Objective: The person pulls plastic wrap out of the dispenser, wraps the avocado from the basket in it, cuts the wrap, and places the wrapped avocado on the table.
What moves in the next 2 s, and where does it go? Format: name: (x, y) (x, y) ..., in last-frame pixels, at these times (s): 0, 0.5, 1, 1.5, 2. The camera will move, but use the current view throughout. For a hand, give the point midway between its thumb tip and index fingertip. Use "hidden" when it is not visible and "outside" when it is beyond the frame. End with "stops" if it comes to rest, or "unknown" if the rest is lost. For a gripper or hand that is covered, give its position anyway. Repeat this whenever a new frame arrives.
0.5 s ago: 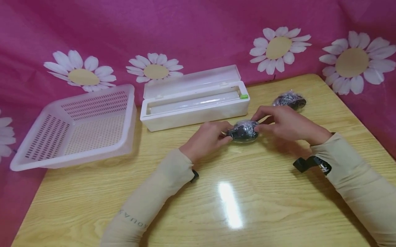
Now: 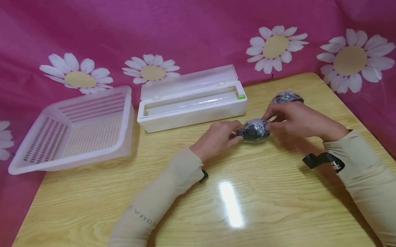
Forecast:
plastic-wrapped avocado: (254, 130) (269, 129) (285, 124) (297, 123) (305, 122)
left hand: (244, 133) (258, 131) (272, 128) (283, 126) (291, 124)
right hand: (265, 126) (279, 123) (295, 119) (304, 117) (312, 114)

